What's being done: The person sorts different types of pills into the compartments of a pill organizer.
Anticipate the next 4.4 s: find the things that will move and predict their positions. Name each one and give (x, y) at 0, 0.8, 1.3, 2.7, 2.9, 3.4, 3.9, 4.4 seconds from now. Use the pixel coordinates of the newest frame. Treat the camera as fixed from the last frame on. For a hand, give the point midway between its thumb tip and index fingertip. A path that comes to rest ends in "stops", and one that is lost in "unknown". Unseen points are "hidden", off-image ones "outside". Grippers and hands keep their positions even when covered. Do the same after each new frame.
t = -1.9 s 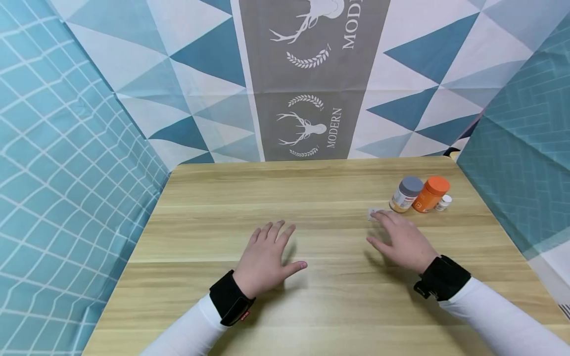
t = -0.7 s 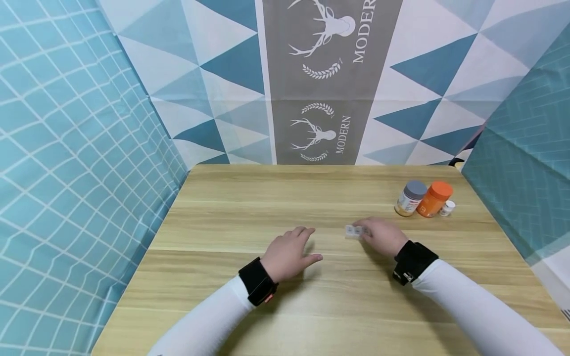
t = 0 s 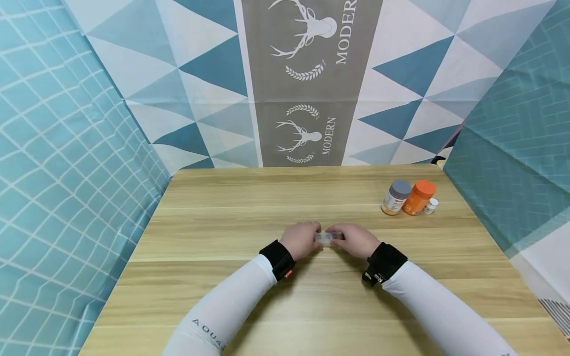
small clear pill organizer: (326, 238) (329, 236) (328, 239) (310, 232) stops
gray pill bottle with white label: (394, 202) (394, 202) (394, 202) (388, 205) (388, 204) (375, 218) (327, 253) (322, 258)
gray bottle cap: (401, 188) (401, 188) (401, 188) (396, 188) (396, 188) (382, 205) (332, 241) (327, 246)
left hand: (317, 243) (314, 226) (314, 232) (297, 243) (296, 244) (309, 241) (328, 250) (324, 257)
right hand: (324, 238) (322, 239) (321, 240) (392, 187) (392, 188) (375, 204) (320, 242) (315, 250)

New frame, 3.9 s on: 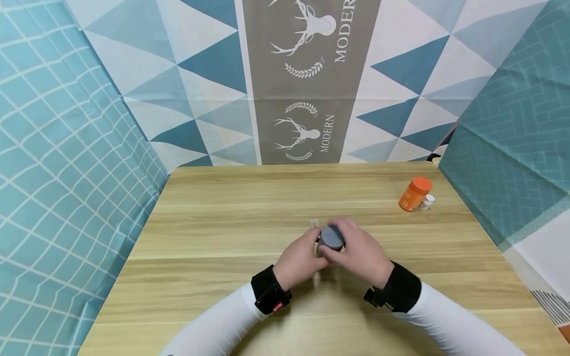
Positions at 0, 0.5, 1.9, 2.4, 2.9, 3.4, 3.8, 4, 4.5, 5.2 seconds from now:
gray pill bottle with white label: (327, 249) (322, 254) (319, 253) (312, 255) stops
gray bottle cap: (332, 237) (327, 242) (321, 243) (316, 246) (317, 244) (317, 243) (318, 244) (318, 243) (336, 223) (380, 220)
left hand: (329, 246) (324, 253) (319, 253) (315, 251) (316, 252) stops
right hand: (321, 238) (316, 245) (311, 245) (308, 244) (310, 246) (308, 247) (307, 244) (307, 246) (324, 223) (377, 227)

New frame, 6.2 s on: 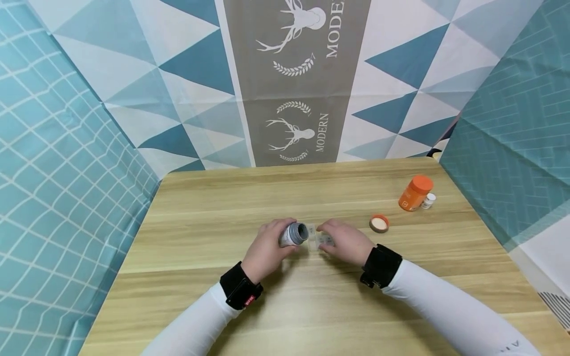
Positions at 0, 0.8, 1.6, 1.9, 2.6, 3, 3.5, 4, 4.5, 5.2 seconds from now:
small clear pill organizer: (321, 240) (323, 239) (331, 239) (335, 239) (336, 241) (336, 240) (336, 239) (337, 239) (335, 237) (332, 238)
gray pill bottle with white label: (293, 235) (299, 240) (302, 238) (304, 238) (309, 237) stops

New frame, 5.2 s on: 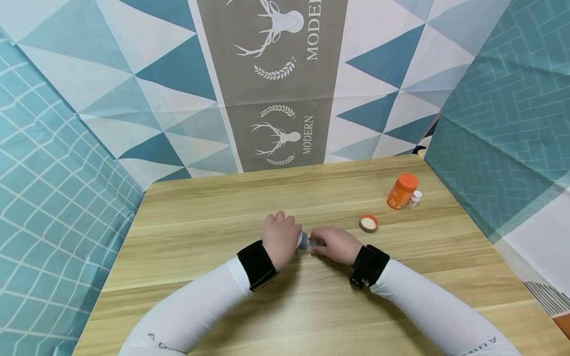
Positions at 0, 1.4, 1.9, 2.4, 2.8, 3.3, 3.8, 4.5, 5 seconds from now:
small clear pill organizer: (315, 244) (318, 244) (315, 244) (313, 243) (310, 244) (311, 245) (311, 245) (294, 252) (294, 252)
gray pill bottle with white label: (302, 240) (290, 233) (289, 233) (286, 231) (282, 228) (300, 240) (293, 240) (289, 249) (295, 256)
left hand: (288, 239) (291, 240) (291, 241) (291, 240) (291, 240) (288, 240) (287, 239) (287, 250) (294, 260)
right hand: (306, 250) (307, 251) (307, 251) (307, 250) (307, 250) (306, 250) (306, 249) (326, 229) (356, 223)

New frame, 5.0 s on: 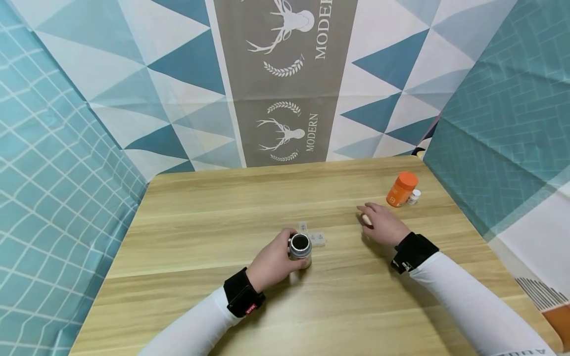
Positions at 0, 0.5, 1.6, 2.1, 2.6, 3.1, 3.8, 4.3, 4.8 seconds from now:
gray pill bottle with white label: (299, 248) (306, 251) (308, 255) (308, 255) (308, 257) (308, 258) (310, 257) stops
gray bottle cap: (366, 219) (362, 223) (312, 244) (311, 245) (310, 246) (310, 243) (312, 245) stops
left hand: (298, 252) (305, 253) (310, 255) stops
right hand: (358, 218) (353, 225) (305, 255) (301, 248) (304, 249) (307, 246) (306, 250) (311, 244) (307, 251)

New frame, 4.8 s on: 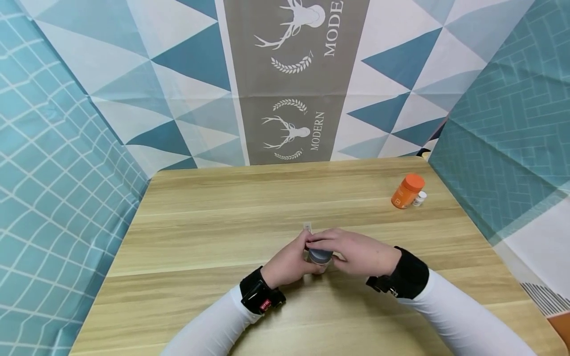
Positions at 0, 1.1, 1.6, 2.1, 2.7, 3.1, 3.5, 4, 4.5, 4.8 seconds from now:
small clear pill organizer: (307, 227) (307, 227) (307, 227) (307, 227) (307, 227) (307, 227) (307, 227) (331, 247) stops
gray pill bottle with white label: (318, 263) (318, 258) (321, 263) (359, 242) (380, 202) (381, 198) (386, 198) stops
gray bottle cap: (321, 252) (323, 249) (326, 253) (367, 228) (387, 188) (388, 183) (394, 185) stops
left hand: (319, 257) (318, 261) (321, 263) (302, 250) (295, 249) (296, 248) (300, 245) (308, 237) (311, 242) (310, 244)
right hand: (314, 253) (312, 252) (313, 256) (357, 228) (382, 188) (382, 183) (364, 194) (317, 243) stops

